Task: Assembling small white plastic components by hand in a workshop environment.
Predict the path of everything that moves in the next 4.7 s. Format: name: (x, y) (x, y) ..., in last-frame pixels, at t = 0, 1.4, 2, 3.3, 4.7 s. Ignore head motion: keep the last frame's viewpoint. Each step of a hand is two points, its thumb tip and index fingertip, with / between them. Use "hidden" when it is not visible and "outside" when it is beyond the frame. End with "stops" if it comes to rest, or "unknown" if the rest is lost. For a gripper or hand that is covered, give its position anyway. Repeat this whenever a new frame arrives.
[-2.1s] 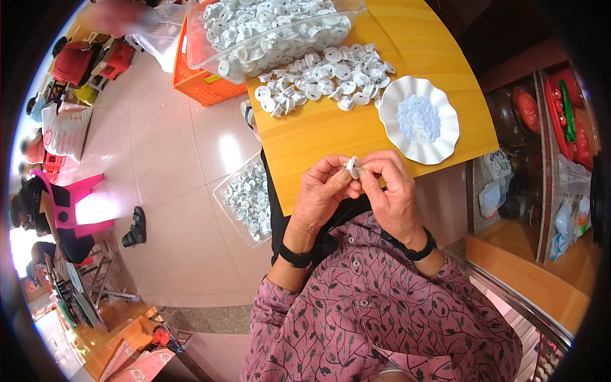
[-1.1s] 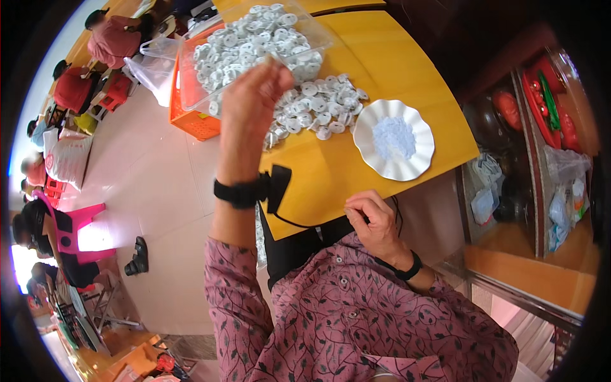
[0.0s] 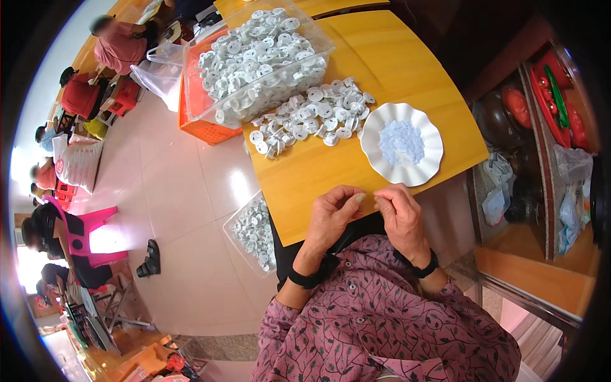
round white plastic disc: (331, 139) (330, 138) (342, 155) (345, 191) hidden
left hand: (360, 194)/(362, 194) (328, 145)/(322, 135) (336, 159)/(338, 152) (336, 197)/(341, 181) (259, 67)/(268, 68)
right hand: (379, 199)/(382, 193) (363, 190)/(362, 191) (368, 194)/(369, 194) (355, 197)/(362, 194) (374, 194)/(377, 190)

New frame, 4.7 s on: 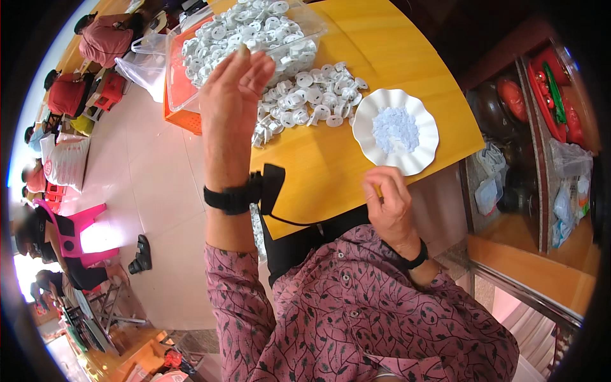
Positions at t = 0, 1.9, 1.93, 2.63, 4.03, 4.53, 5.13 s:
round white plastic disc: hidden (322, 153) (322, 153) (322, 153) (327, 152) (329, 162) (335, 173)
tiny white plastic insert: hidden (357, 182) (357, 182) (340, 185) (347, 185) (352, 180) (345, 179)
left hand: (243, 52)/(253, 53) (327, 177)/(323, 171) (329, 178)/(325, 173) (333, 177)/(337, 186) (328, 157)/(316, 148) (329, 165)/(321, 157) (324, 180)/(328, 161)
right hand: (367, 185)/(370, 180) (357, 187)/(358, 187) (355, 188)/(357, 188) (348, 188)/(351, 186) (350, 189)/(357, 188) (356, 185)/(361, 183) (352, 182)/(356, 179)

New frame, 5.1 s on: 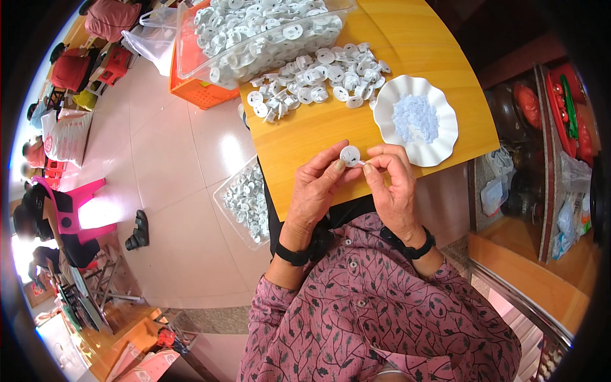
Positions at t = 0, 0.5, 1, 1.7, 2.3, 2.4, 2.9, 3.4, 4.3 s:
round white plastic disc: (350, 156) (354, 162) (353, 167) (350, 171) (351, 171) (352, 171) (344, 161) hidden hidden
left hand: (339, 161)/(344, 143) (343, 168)/(348, 149) (349, 176)/(352, 156) (346, 179)/(351, 163) (348, 179)/(351, 162) (349, 180)/(351, 164) (339, 162)/(344, 150) (279, 12)/(276, 17) unknown
right hand: (369, 166)/(373, 164) (364, 167)/(371, 164) (366, 170)/(370, 167) (360, 174)/(364, 170) (363, 173)/(366, 171) (362, 174)/(365, 172) (377, 166)/(381, 161) (386, 159)/(403, 137) (400, 162)/(407, 149)

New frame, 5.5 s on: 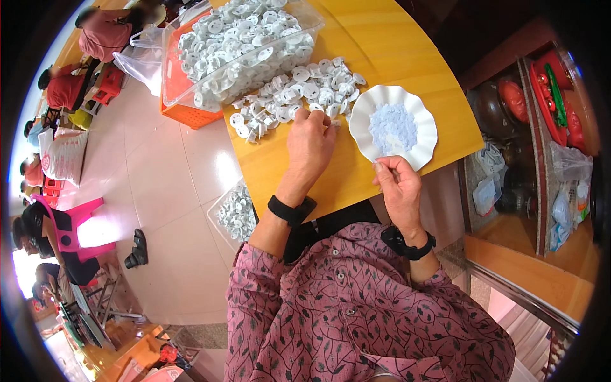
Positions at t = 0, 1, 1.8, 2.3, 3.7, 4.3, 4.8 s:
tiny white plastic insert: (375, 163) (346, 179) hidden hidden hidden hidden hidden
left hand: (333, 129)/(326, 123) (322, 175)/(327, 173) (325, 184)/(327, 177) (328, 187)/(327, 171) (323, 188)/(327, 173) (329, 191)/(331, 175) (321, 177)/(327, 165)
right hand: (378, 166)/(378, 165) (351, 182)/(354, 179) (348, 185)/(352, 181) (346, 188)/(350, 184) stops

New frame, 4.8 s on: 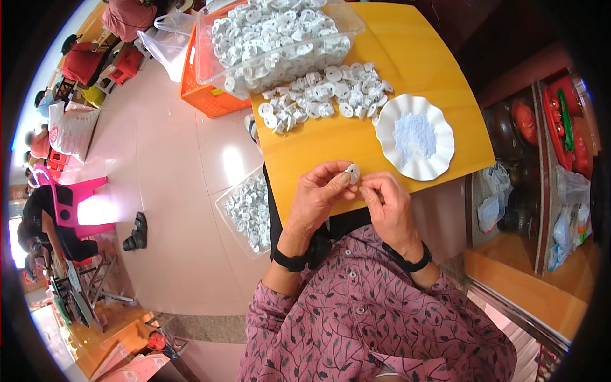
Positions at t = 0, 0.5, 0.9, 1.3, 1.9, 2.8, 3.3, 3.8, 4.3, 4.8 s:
round white plastic disc: (346, 110) (346, 110) (346, 110) (345, 111) (352, 146) (359, 178) (364, 181) (358, 182) stops
tiny white plastic insert: hidden hidden hidden hidden (395, 177) (368, 181) hidden hidden hidden hidden
left hand: (345, 174)/(351, 164) (288, 26)/(296, 27) (334, 107)/(332, 107) (346, 119)/(343, 103) (353, 148)/(342, 149) (347, 178)/(355, 166) (355, 188)/(361, 170) (347, 187)/(355, 169) stops
right hand: (366, 189)/(370, 186) (386, 190)/(388, 187) (401, 177)/(405, 165) (402, 175)/(404, 171) (399, 178)/(397, 175) (372, 184)/(372, 180) (373, 184)/(376, 178) (371, 185)/(372, 182) (367, 186)/(370, 183) (365, 187)/(367, 183)

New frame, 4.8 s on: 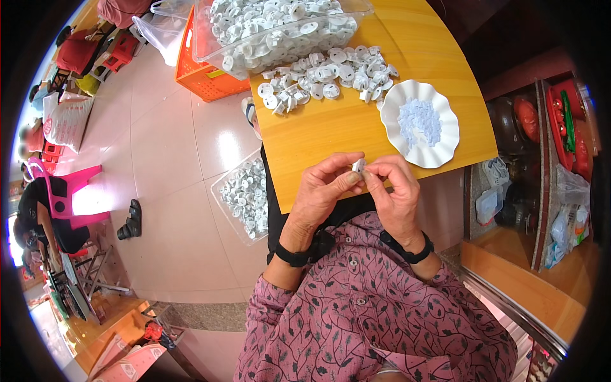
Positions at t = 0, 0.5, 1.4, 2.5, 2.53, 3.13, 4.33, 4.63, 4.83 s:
round white plastic disc: (331, 91) (331, 91) (331, 91) (331, 91) (331, 91) (335, 116) (346, 143) stops
left hand: (351, 174)/(358, 156) (347, 167)/(356, 156) (345, 166)/(355, 156) (324, 84)/(321, 86) (326, 95)/(321, 96) (336, 122)/(330, 108) (369, 171)/(370, 175) (367, 173)/(365, 176) (364, 175)/(363, 174)
right hand: (368, 172)/(371, 168) (368, 172)/(371, 168) (367, 171)/(370, 169) (403, 162)/(407, 154) (403, 162)/(407, 154) (414, 161)/(415, 159) (380, 170)/(383, 160) (376, 170)/(375, 164) (373, 172)/(374, 170)

